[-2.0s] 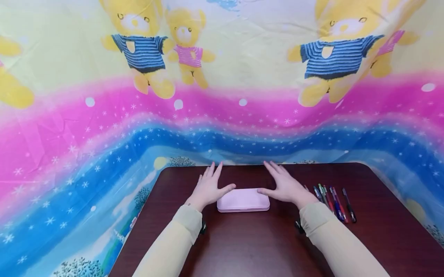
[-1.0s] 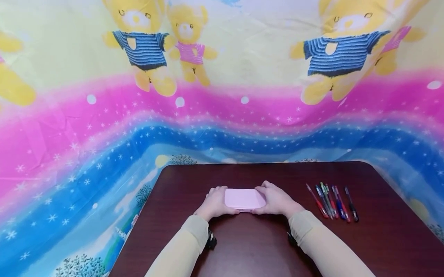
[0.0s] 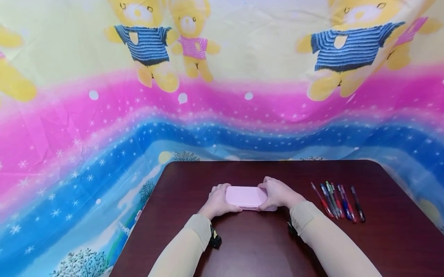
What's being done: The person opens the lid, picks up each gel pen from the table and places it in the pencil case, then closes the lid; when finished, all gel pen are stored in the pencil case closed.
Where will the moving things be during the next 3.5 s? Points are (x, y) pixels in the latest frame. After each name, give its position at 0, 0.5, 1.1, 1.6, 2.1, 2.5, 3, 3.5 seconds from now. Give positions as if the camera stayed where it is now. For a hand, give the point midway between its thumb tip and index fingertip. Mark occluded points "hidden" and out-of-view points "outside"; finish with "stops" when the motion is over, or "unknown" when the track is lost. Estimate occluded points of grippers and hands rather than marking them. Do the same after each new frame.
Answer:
pink pencil case: (249, 198) (249, 198) (250, 198) (249, 198) (251, 193) (252, 190) stops
right hand: (259, 200) (260, 201) (260, 203) (260, 199) (266, 172) (273, 167) (273, 165) (310, 167)

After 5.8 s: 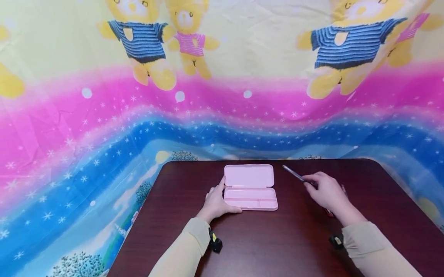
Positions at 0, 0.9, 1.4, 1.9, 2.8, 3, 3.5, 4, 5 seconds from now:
black gel pen: (300, 178) (249, 190) (251, 194) stops
red gel pen: (349, 203) (349, 203) (349, 203) (349, 203) (349, 203) (349, 203) (349, 203) (347, 203) (315, 183)
right hand: (306, 182) (258, 193) (257, 195) (257, 195) (322, 182) (344, 189) (355, 205) (356, 208) (322, 188)

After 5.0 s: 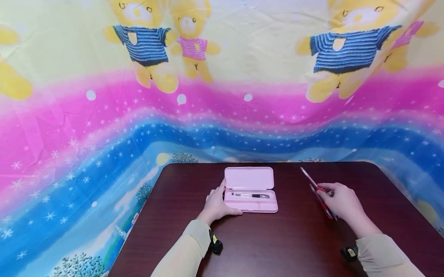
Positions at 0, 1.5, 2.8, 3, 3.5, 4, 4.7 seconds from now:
red gel pen: (315, 185) (251, 195) stops
right hand: (321, 190) (258, 197) (269, 190) (282, 183) (328, 185) (346, 199) (348, 205)

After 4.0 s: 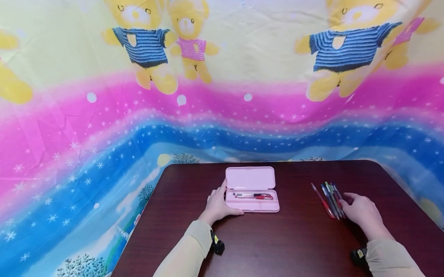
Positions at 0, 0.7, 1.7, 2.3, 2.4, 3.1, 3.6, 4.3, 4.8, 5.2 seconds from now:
blue gel pen: (340, 198) (343, 200) (323, 186) (272, 180) (268, 183) (254, 194) (252, 197) stops
right hand: (347, 197) (349, 204) (331, 191) (282, 184) (277, 185) (260, 196) (260, 199) (264, 194) (299, 184) (334, 188)

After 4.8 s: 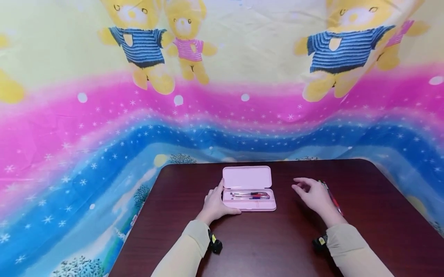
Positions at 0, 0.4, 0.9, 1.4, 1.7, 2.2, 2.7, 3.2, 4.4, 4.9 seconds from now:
red gel pen: (334, 200) (334, 200) (334, 200) (335, 198) (335, 198) (327, 191) (303, 184) (276, 184) (250, 194) (249, 195)
right hand: (296, 183) (330, 186) (343, 200) (344, 205) (344, 205) (334, 195) (310, 189) (284, 188) (257, 197) (257, 197)

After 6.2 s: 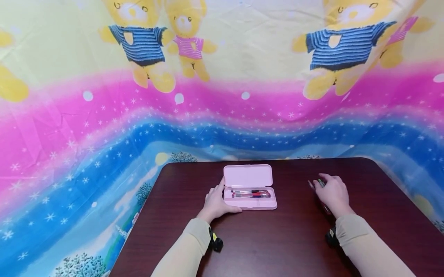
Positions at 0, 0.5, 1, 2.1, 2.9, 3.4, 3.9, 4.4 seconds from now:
green-topped gel pen: (329, 196) (329, 196) (328, 194) (330, 194) (318, 184) (280, 181) (253, 190) (248, 196)
right hand: (320, 179) (328, 184) (326, 186) (327, 188) (314, 177) (273, 177) (246, 189) (238, 196)

